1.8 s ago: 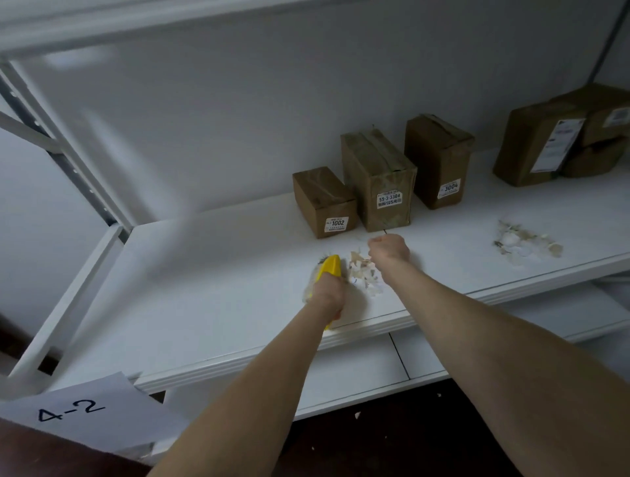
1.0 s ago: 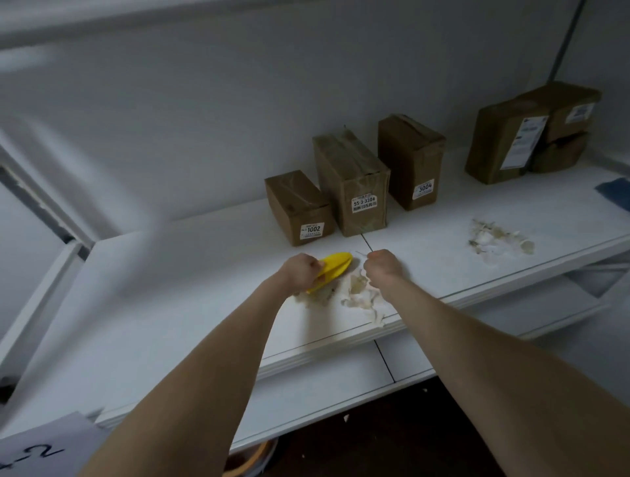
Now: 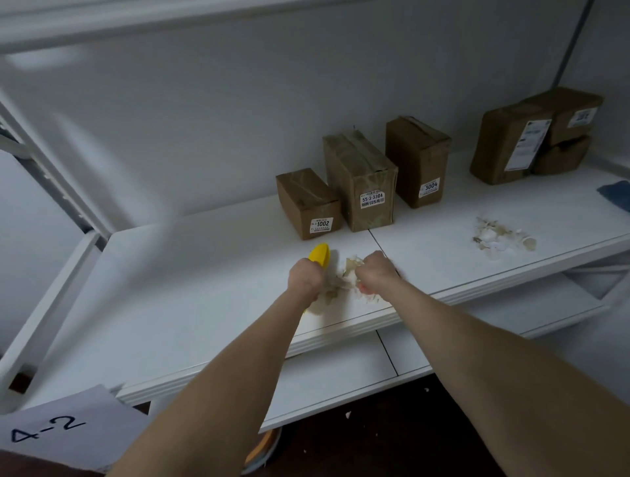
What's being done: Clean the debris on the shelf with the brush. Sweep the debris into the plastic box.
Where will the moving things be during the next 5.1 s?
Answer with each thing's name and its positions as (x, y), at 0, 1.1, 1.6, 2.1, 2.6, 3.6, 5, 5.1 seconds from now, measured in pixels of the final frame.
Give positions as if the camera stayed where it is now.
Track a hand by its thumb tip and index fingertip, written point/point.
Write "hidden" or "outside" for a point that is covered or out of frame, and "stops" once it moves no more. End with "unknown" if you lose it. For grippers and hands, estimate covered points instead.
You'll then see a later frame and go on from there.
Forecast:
yellow scrub brush: (317, 262) (305, 263) (291, 268) stops
pile of paper scraps: (342, 282) (353, 277) stops
left hand: (313, 269)/(320, 280) (302, 244)/(289, 237) (378, 235)/(374, 237) (457, 219)/(457, 215) (538, 216)/(545, 217) outside unknown
right hand: (361, 272)/(367, 264) (369, 255)/(364, 249) (387, 246)/(385, 240) (465, 229)/(467, 223) (563, 233)/(557, 229) outside unknown

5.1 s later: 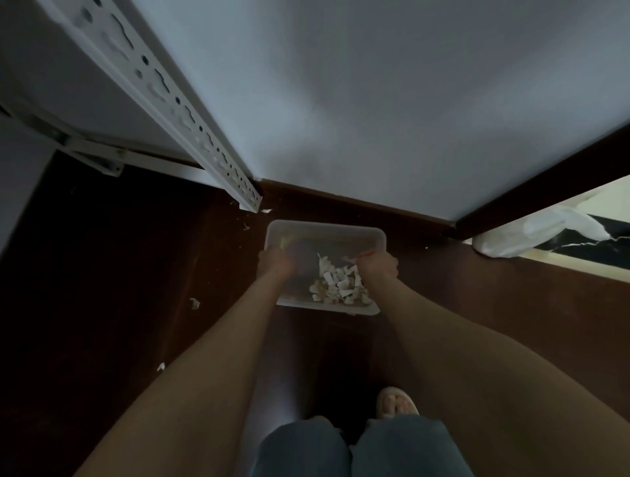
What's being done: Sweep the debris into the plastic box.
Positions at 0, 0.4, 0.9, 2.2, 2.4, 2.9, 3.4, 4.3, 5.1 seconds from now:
translucent plastic box: (325, 267) (324, 268) (309, 239) hidden hidden hidden hidden hidden hidden
left hand: (291, 254)/(278, 253) (285, 266)/(268, 266) (192, 229)/(197, 224) unknown
right hand: (362, 257)/(372, 264) (364, 259)/(377, 265) (373, 212)/(391, 217) unknown

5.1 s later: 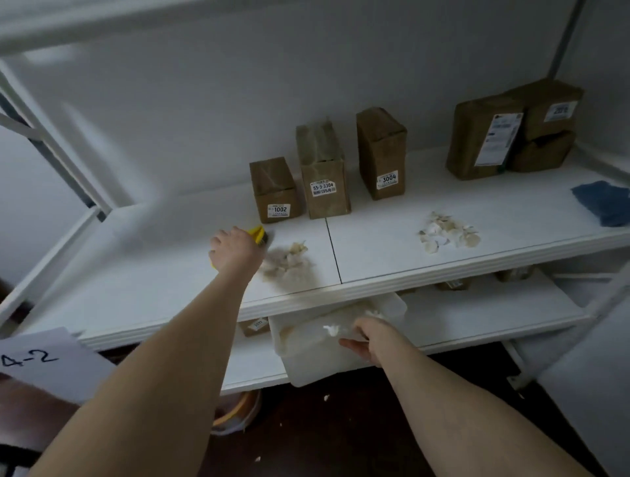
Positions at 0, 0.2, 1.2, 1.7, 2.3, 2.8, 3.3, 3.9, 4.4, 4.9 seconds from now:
yellow scrub brush: (253, 238) (255, 240) (289, 239) (260, 235) (271, 233) (283, 241) (289, 253) (304, 237) (299, 241) (304, 263)
translucent plastic box: (333, 335) (326, 330) (316, 331) (312, 336) (306, 337) (309, 335) (309, 333) (320, 332) (320, 331) (307, 333)
pile of paper scraps: (287, 264) (287, 264) (293, 264) (296, 270) (297, 271) (296, 272) (313, 277) (316, 280) (313, 285) (311, 284)
left hand: (250, 246)/(229, 235) (241, 250)/(226, 240) (268, 242)/(268, 244) (242, 259)/(235, 249) (250, 255)/(250, 257) (255, 244)/(256, 258) (261, 239)/(263, 254) (275, 225)/(280, 235) (267, 229)/(270, 245) (272, 254)/(274, 270)
right hand: (346, 334)/(350, 335) (340, 331)/(349, 326) (329, 328)/(337, 326) (332, 338)/(341, 338) (323, 339)/(331, 338) (328, 337)/(336, 336) (328, 336)/(336, 333) (337, 334)/(342, 333) (338, 332)/(346, 333) (322, 335)/(331, 334)

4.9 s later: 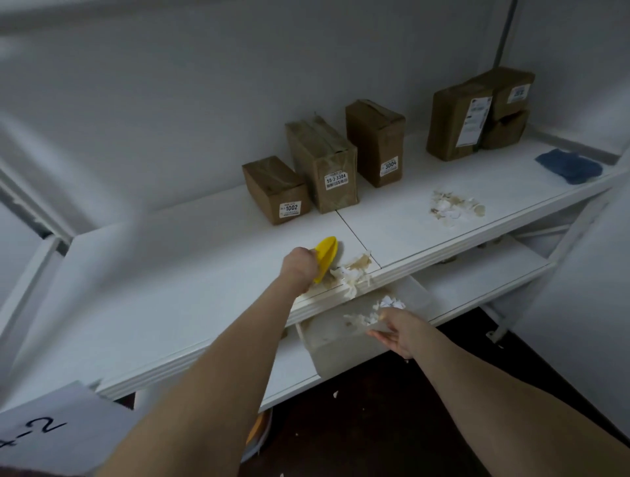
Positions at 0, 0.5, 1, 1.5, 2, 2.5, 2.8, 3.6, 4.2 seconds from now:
yellow scrub brush: (323, 259) (334, 259) (354, 246) (335, 258) (320, 256) (333, 247) (375, 252) (423, 200) (438, 194)
translucent plastic box: (358, 324) (362, 325) (368, 323) (370, 324) (372, 326) (381, 322) (397, 319) (472, 281) (478, 274)
pile of paper scraps: (351, 275) (353, 276) (373, 267) hidden hidden hidden hidden hidden hidden
pile of paper scraps: (456, 207) (456, 207) (456, 207) (456, 207) (456, 207) (456, 207) (456, 207) (456, 207) (469, 210)
left hand: (311, 251)/(312, 268) (322, 252)/(322, 269) (343, 243)/(338, 255) (326, 251)/(321, 264) (309, 252)/(310, 268) (322, 239)/(322, 257) (363, 235)/(362, 253) (414, 191)/(409, 209) (431, 185)/(426, 202)
right hand: (377, 321)/(380, 320) (384, 322)/(387, 320) (388, 318)/(394, 318) (395, 320)/(396, 319) (393, 322)/(394, 323) (399, 316)/(407, 317) (418, 313)/(424, 317) (499, 273)/(500, 275) (501, 265)/(502, 263)

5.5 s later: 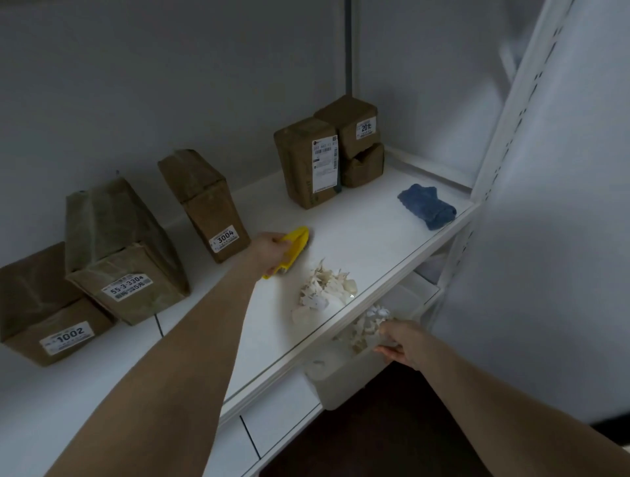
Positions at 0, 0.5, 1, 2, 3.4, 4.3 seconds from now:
yellow scrub brush: (289, 251) (283, 252) (288, 254) (279, 278) (303, 275) (357, 297)
pile of paper scraps: (325, 291) (324, 291) (325, 290) (337, 298) (344, 299) hidden
left hand: (289, 241)/(288, 239) (285, 237)/(282, 235) (286, 237)/(287, 243) (265, 265)/(273, 277) (291, 265)/(295, 276) (345, 287)/(350, 303)
right hand: (380, 336)/(383, 332) (379, 336)/(383, 335) (385, 335)/(389, 333) (382, 347)/(386, 341) (384, 346)/(387, 340) (390, 350)/(395, 342)

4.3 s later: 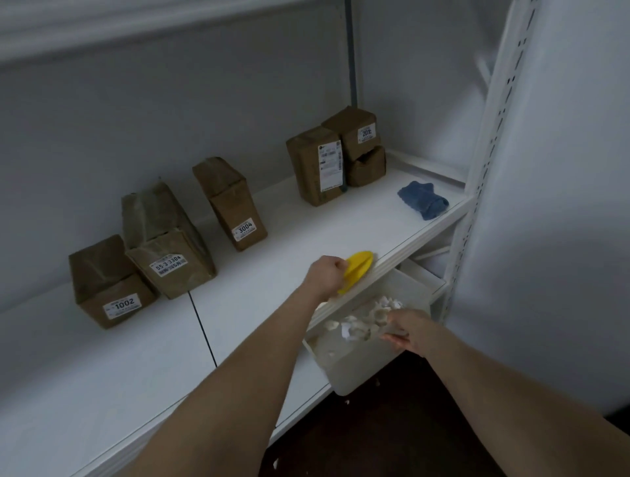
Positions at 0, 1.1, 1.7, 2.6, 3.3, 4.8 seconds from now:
yellow scrub brush: (353, 271) (338, 227) (346, 229) (367, 244) (394, 228) (372, 225)
translucent plastic box: (366, 331) (387, 311) (394, 304) (386, 318) (405, 303) (401, 306)
left hand: (342, 263)/(347, 277) (336, 221)/(331, 239) (336, 226)/(337, 239) (354, 245)/(359, 257) (381, 222)/(386, 234) (368, 231)/(368, 229)
right hand: (387, 324)/(394, 319) (403, 302)/(409, 304) (410, 298)/(416, 300) (403, 311)/(409, 311) (422, 301)/(427, 302) (422, 305)/(427, 305)

